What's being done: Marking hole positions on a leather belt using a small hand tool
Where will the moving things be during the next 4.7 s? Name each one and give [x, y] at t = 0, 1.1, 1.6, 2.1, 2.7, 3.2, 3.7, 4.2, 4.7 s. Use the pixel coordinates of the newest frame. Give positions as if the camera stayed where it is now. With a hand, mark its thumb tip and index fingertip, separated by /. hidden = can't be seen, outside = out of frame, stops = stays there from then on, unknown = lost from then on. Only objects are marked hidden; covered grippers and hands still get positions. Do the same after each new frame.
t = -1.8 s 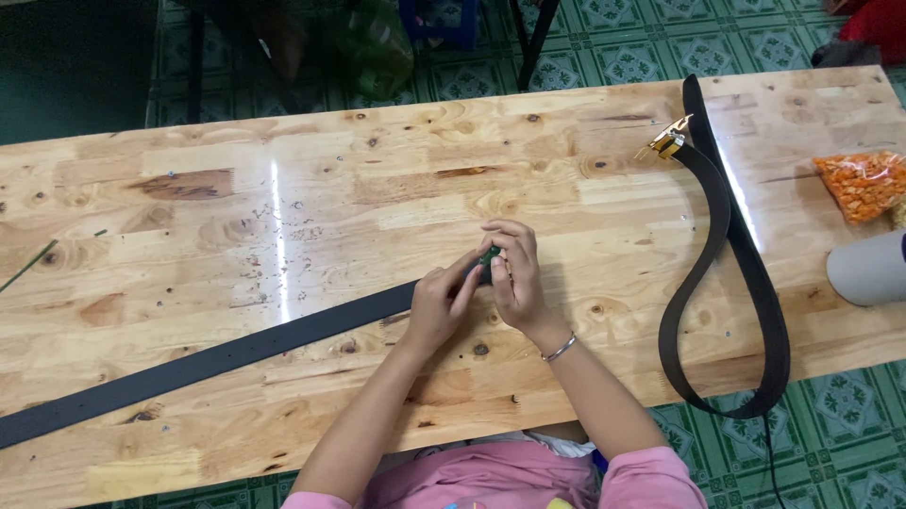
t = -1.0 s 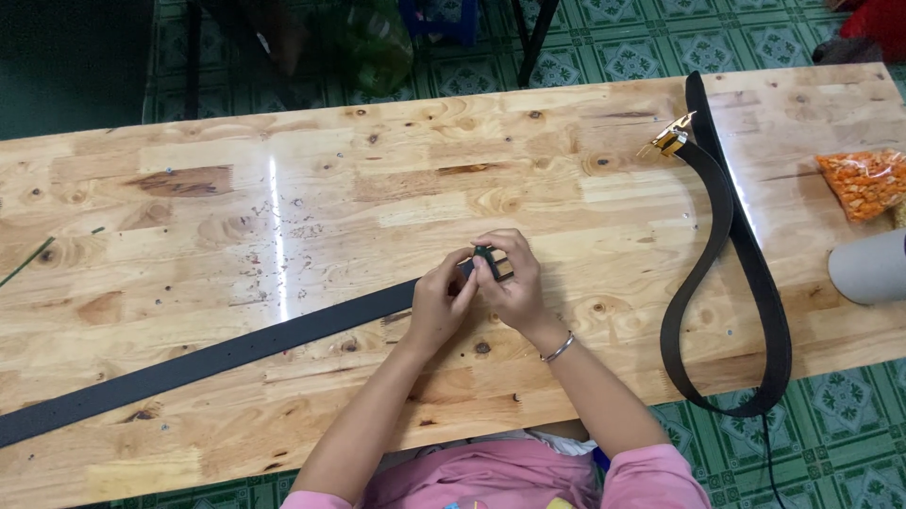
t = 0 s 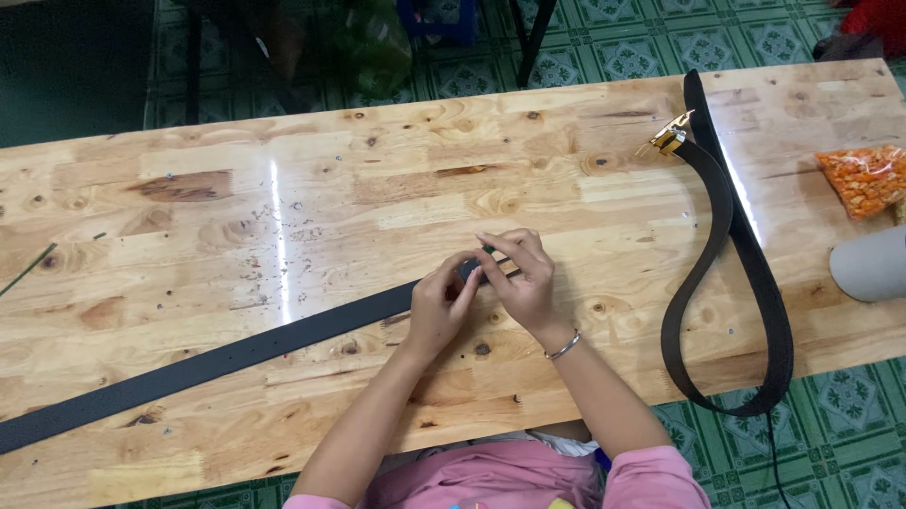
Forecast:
right hand: [476, 252]/[479, 237] [479, 248]/[486, 233] [478, 249]/[477, 233] [487, 245]/[499, 231] [488, 248]/[478, 228] [484, 246]/[470, 228] [484, 247]/[474, 223] [482, 256]/[471, 239] [483, 255]/[476, 229]

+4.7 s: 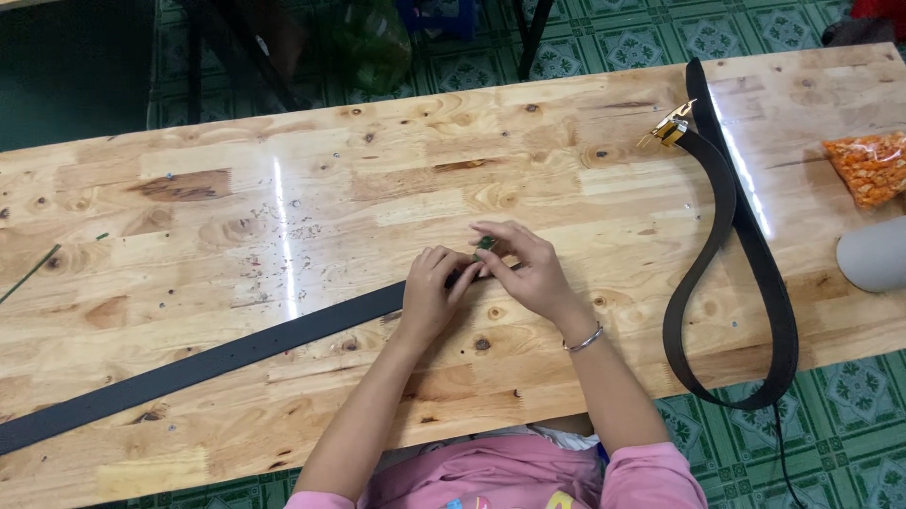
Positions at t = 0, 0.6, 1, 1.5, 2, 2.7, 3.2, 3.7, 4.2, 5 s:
small green-handled tool: [484, 245] [488, 247] [487, 246] [490, 243] [492, 244] [495, 240] [489, 239] [484, 238] [498, 230] [482, 246]
left hand: [479, 266]/[475, 263] [479, 266]/[476, 261] [478, 267]/[476, 261] [477, 267]/[477, 260] [479, 269]/[476, 260] [487, 284]/[473, 251] [486, 280]/[472, 253] [487, 282]/[472, 254] [480, 285]/[465, 259] [479, 285]/[464, 259]
right hand: [480, 251]/[472, 225] [478, 249]/[475, 231] [476, 249]/[475, 233] [478, 247]/[475, 230] [479, 249]/[478, 231] [481, 244]/[478, 225] [480, 243]/[472, 226] [480, 247]/[466, 214] [492, 240]/[484, 211] [482, 251]/[465, 228]

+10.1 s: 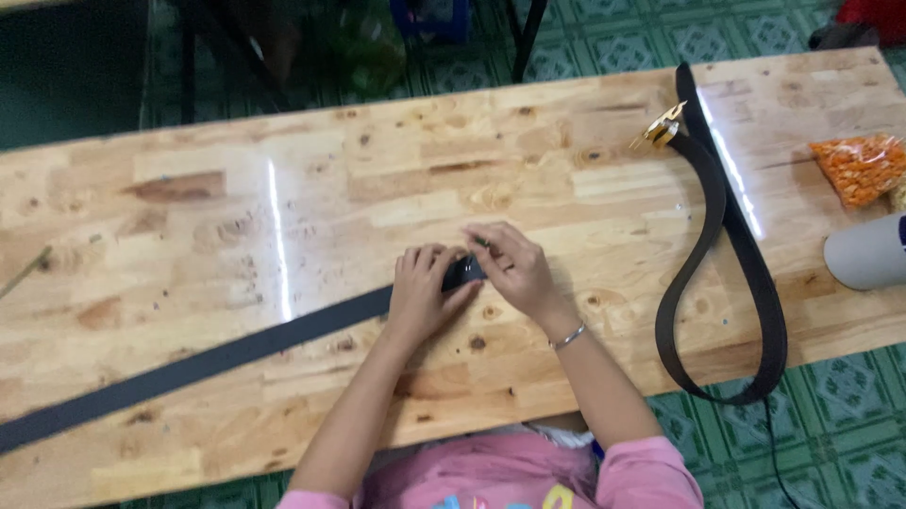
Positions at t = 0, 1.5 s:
left hand: [474, 287]/[463, 252] [500, 295]/[487, 248]
right hand: [468, 244]/[462, 228] [478, 259]/[487, 214]

